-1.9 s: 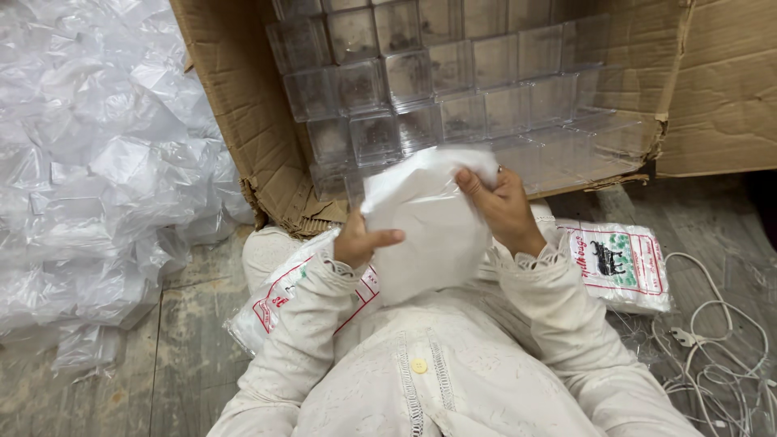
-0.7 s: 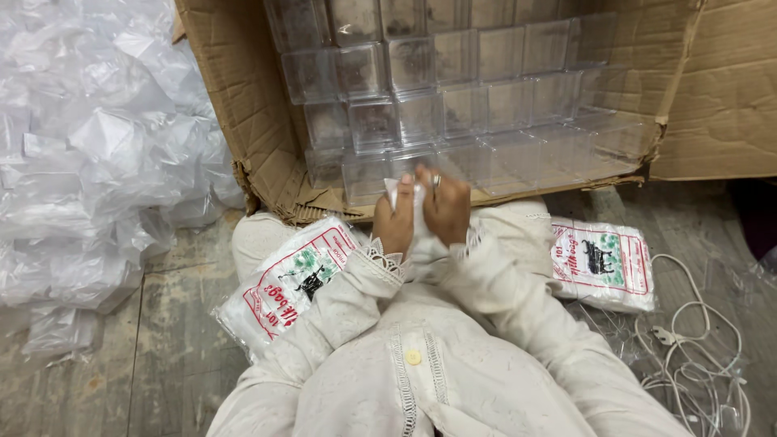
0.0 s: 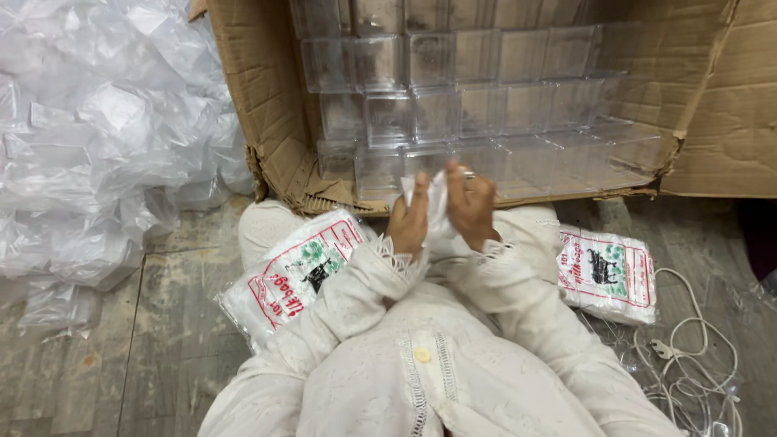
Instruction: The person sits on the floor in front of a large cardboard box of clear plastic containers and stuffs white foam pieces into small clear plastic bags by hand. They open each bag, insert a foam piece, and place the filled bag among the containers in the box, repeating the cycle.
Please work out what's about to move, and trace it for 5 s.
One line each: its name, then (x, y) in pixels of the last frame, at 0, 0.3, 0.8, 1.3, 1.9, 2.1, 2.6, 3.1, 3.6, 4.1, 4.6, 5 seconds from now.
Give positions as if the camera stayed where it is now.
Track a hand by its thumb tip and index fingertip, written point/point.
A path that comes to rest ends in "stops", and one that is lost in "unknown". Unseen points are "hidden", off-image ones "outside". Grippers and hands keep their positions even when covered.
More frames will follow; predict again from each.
bunch of thin plastic bags: (430, 212) (443, 218) (454, 217) (456, 234) (471, 227) (468, 231) (465, 169) (471, 205) (444, 307) (106, 216) (118, 233) (337, 194)
clear plastic bag: hidden hidden hidden hidden hidden (489, 273) (502, 211) (517, 252) (518, 296) (148, 228) (142, 219) (215, 226)
clear plastic container: hidden hidden hidden hidden hidden (537, 170) (519, 172) (527, 229) (530, 293) (157, 224) (146, 214) (216, 226)
clear plastic container: hidden hidden hidden hidden hidden hidden hidden hidden hidden (573, 163) (561, 168) (477, 171)
left hand: (415, 179)/(419, 193) (432, 190)/(436, 189) (451, 200)/(447, 205) (475, 212)/(471, 206) (490, 205)/(482, 202) (490, 210)/(483, 219) (484, 158)/(483, 154) (499, 204)/(498, 206) (487, 279)/(490, 292) (142, 206)/(127, 211) (130, 200)/(111, 203) (335, 159)/(348, 153)
right hand: (452, 166)/(452, 196) (501, 183)/(487, 212) (497, 204)/(492, 211) (499, 213)/(497, 208) (516, 213)/(509, 218) (525, 212)/(520, 222) (550, 163)/(552, 153) (577, 207)/(572, 214) (497, 242)/(492, 230) (590, 178)/(660, 143) (554, 181)/(597, 156) (515, 166)/(551, 144)

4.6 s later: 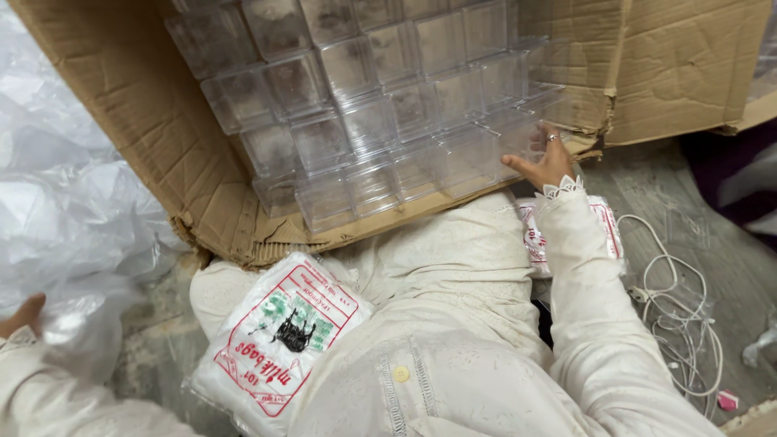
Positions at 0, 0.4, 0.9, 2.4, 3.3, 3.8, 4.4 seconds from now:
bunch of thin plastic bags: (61, 340) (288, 241) (345, 246) (378, 211) (340, 333) (207, 382) (285, 270)
clear plastic bag: (85, 316) (169, 307) stops
clear plastic bag: hidden hidden (391, 251) (421, 215) (360, 232) (150, 351) (158, 344)
clear plastic container: (87, 310) (170, 306) stops
clear plastic container: (510, 146) (427, 177) (382, 196) (419, 197) (358, 229) (148, 351) (154, 343)
clear plastic container: hidden hidden hidden hidden hidden (432, 165) (380, 192)
left hand: (63, 301)/(43, 309) (275, 207)/(288, 193) (372, 225)/(363, 221) (384, 187)/(392, 188) (322, 292)/(337, 276) (194, 364)/(189, 369) (267, 242)/(280, 229)
right hand: (506, 161)/(541, 126) (462, 164)/(492, 133) (399, 212)/(398, 215) (445, 172)/(444, 181) (349, 253)/(349, 244) (447, 183)/(484, 137) (363, 205)/(383, 165)

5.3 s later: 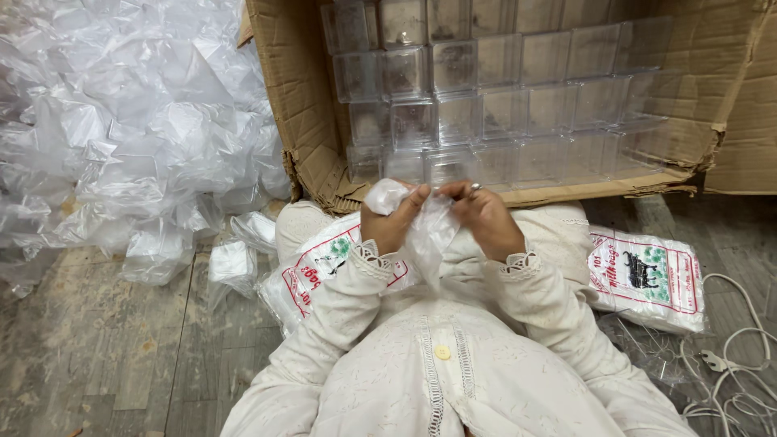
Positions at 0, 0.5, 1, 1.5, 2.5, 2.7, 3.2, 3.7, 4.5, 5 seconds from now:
bunch of thin plastic bags: (403, 212) (375, 251) (413, 206) (386, 294) (315, 152) (337, 121) (334, 159) (377, 208) (345, 207) (365, 196)
clear plastic bag: (435, 231) (432, 259) (454, 219) (426, 234) (257, 285) (226, 294) stops
clear plastic container: (449, 176) (449, 176) (452, 194) (427, 224) (255, 283) (228, 292) stops
clear plastic container: hidden (452, 65) (452, 65) (452, 65) (407, 62) (409, 126) (412, 117) (412, 117) hidden hidden
clear plastic container: hidden (357, 76) (357, 76) (357, 76) (357, 76) (357, 72) (356, 111) (411, 183) stops
clear plastic container: hidden hidden hidden hidden hidden (443, 56) (450, 66) (512, 95) hidden hidden
clear plastic container: hidden hidden hidden hidden hidden hidden hidden (491, 50) (493, 54) (589, 165)
left hand: (423, 191)/(416, 197) (398, 229)/(405, 235) (450, 192)/(456, 196) (389, 265)/(402, 269) (330, 130)/(313, 121) (362, 81)/(325, 81) (351, 130)/(340, 129) (413, 197)/(382, 184) (360, 184)/(354, 178) (380, 167)/(371, 167)
right hand: (455, 200)/(445, 202) (480, 231)/(478, 228) (482, 177)/(481, 190) (401, 231)/(403, 233) (408, 88)/(430, 42) (416, 189)/(418, 148) (444, 81)/(457, 29) (512, 132)/(538, 81) (481, 80)/(495, 47) (594, 173)/(617, 168)

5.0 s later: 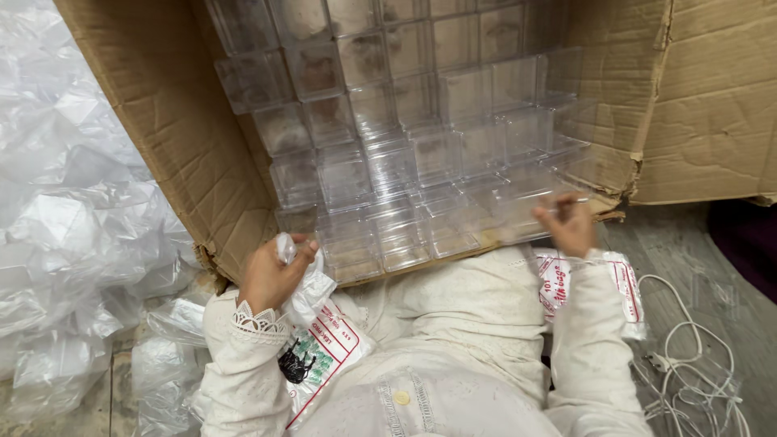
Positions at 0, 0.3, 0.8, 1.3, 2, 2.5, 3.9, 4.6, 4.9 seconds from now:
bunch of thin plastic bags: (303, 279) (285, 276) (263, 291) (323, 232) (296, 229) (284, 207) (276, 211) (296, 222) (300, 234)
clear plastic container: (467, 95) (467, 95) (462, 93) (401, 134) hidden hidden hidden hidden hidden
clear plastic container: (517, 85) (517, 85) (517, 85) (517, 85) (460, 122) hidden hidden hidden hidden
left hand: (315, 245)/(306, 242) (296, 239)/(287, 235) (273, 257)/(264, 249) (348, 206)/(319, 206) (316, 205)/(300, 202) (304, 185)/(272, 188) (285, 180)/(270, 170) (304, 222)/(287, 205) (306, 227)/(285, 206)
right hand: (534, 209)/(554, 198) (501, 125)/(519, 94) (456, 102)/(467, 59) (405, 116)/(417, 85) (464, 128)/(481, 79) (523, 66)/(581, 22) (300, 192)/(272, 138) (406, 224)/(410, 178) (419, 240)/(422, 202)

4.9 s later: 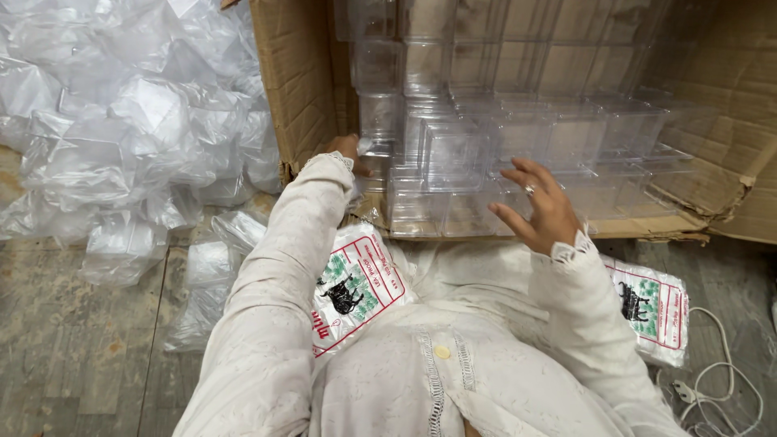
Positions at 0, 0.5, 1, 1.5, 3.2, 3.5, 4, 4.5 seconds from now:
bunch of thin plastic bags: (359, 180) (344, 196) (354, 160) (359, 173) (352, 89) (327, 150) (462, 263) (328, 207)
clear plastic container: (374, 158) (390, 168) hidden hidden hidden hidden hidden hidden
clear plastic container: hidden hidden hidden hidden (355, 14) (320, 48) (504, 211) (625, 143)
clear plastic container: hidden hidden hidden hidden outside (678, 138) (702, 142) hidden
left hand: (367, 174)/(350, 149) (381, 192)/(357, 143) (357, 160)/(343, 147) (381, 158)/(354, 124) (354, 11)/(336, 32) (309, 67)/(315, 67) (486, 232)/(472, 195) (343, 173)/(338, 161)
right hand: (494, 209)/(507, 172) (448, 215)/(478, 151) (530, 164)/(540, 120) (524, 159)/(558, 108) outside (680, 149)/(737, 123) (522, 228)/(563, 173) (600, 149)/(644, 126)

